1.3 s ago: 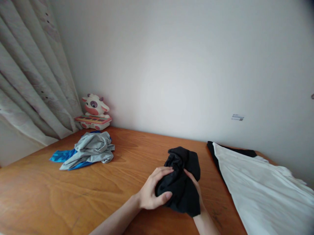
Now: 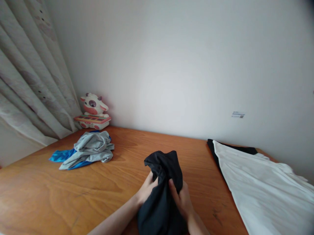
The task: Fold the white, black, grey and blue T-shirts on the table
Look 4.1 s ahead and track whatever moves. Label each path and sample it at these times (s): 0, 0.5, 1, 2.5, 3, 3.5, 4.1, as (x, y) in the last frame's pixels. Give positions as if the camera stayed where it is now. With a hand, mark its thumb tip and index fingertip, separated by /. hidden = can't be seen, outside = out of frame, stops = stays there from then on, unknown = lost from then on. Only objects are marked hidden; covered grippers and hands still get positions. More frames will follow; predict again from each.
black T-shirt: (162, 193) (160, 193) (160, 193) (160, 188) (172, 186) (162, 177) (166, 186)
left hand: (161, 172)/(165, 166) (160, 173)/(165, 165) (161, 173)/(165, 164) (152, 160)/(158, 160) (164, 173)/(161, 173) (144, 152)/(143, 154) (167, 179)/(167, 168)
right hand: (170, 180)/(165, 178) (165, 183)/(165, 171) (165, 182)/(165, 171) (173, 179)/(176, 165) (179, 172)/(168, 165) (185, 167)/(182, 162) (178, 174)/(182, 162)

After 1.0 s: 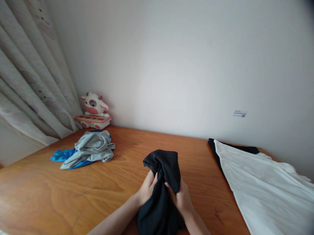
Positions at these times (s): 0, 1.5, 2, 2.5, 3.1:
black T-shirt: (161, 193) (161, 187) (173, 186) (163, 176) (167, 186)
left hand: (162, 173)/(166, 164) (153, 159)/(159, 159) (165, 172)/(162, 172) (145, 151)/(144, 153) (168, 179)/(168, 168)
right hand: (166, 182)/(166, 171) (174, 178)/(177, 165) (181, 172)/(169, 164) (186, 167)/(183, 161) (179, 174)/(183, 162)

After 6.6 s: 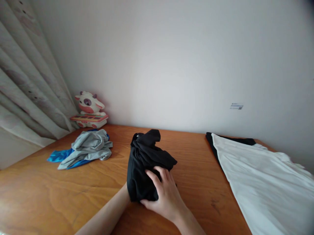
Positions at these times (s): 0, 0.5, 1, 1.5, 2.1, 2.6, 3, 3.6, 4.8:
black T-shirt: (146, 163) (151, 165) (163, 163) (167, 161) (165, 164) (166, 166) (186, 167) (168, 157) (169, 159)
right hand: (147, 194)/(149, 171) (171, 173)/(167, 170) (195, 162)/(195, 160) (203, 162)/(207, 157) (169, 175)/(172, 159) (180, 161)/(173, 158) (176, 168)/(179, 156) (190, 158)/(185, 153) (168, 172)/(176, 158)

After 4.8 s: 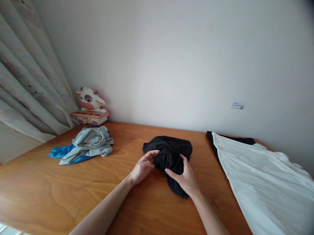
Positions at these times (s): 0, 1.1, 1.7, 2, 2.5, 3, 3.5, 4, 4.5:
black T-shirt: (171, 157) (165, 159) (162, 154) (162, 153) (164, 156) (159, 162) (164, 158) (167, 155) (167, 157)
left hand: (152, 167)/(158, 153) (156, 158)/(154, 148) (133, 141)/(129, 138) (149, 151)/(142, 141) (149, 155)/(150, 150) (144, 146)/(146, 147) (148, 169)/(157, 158) (134, 150)/(130, 139) (158, 177)/(163, 164)
right hand: (169, 169)/(177, 155) (170, 172)/(171, 164) (181, 160)/(185, 153) (177, 161)/(183, 153) (188, 156)/(191, 153) (174, 168)/(176, 166) (186, 165)/(187, 164) (196, 160)/(202, 155) (189, 157)/(195, 153)

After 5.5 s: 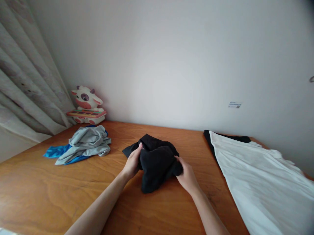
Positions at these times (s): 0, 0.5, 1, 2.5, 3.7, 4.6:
black T-shirt: (156, 162) (170, 159) (164, 154) (168, 154) (170, 179) (169, 171)
left hand: (141, 144)/(147, 152) (147, 170)/(154, 155) unknown

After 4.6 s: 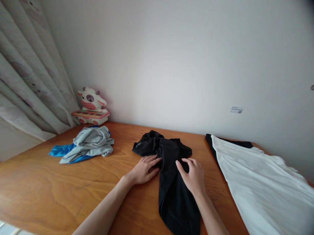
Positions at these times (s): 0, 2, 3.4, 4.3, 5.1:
black T-shirt: (172, 173) (168, 170) (168, 176) (172, 177) (165, 174)
left hand: (157, 169)/(162, 158) (128, 144)/(127, 145) (158, 171)/(150, 177) (158, 173)/(157, 174) (120, 138)/(122, 141)
right hand: (177, 163)/(181, 161) (191, 157)/(192, 158) (187, 159)/(189, 167) (217, 164)/(228, 160) (180, 166)/(180, 168)

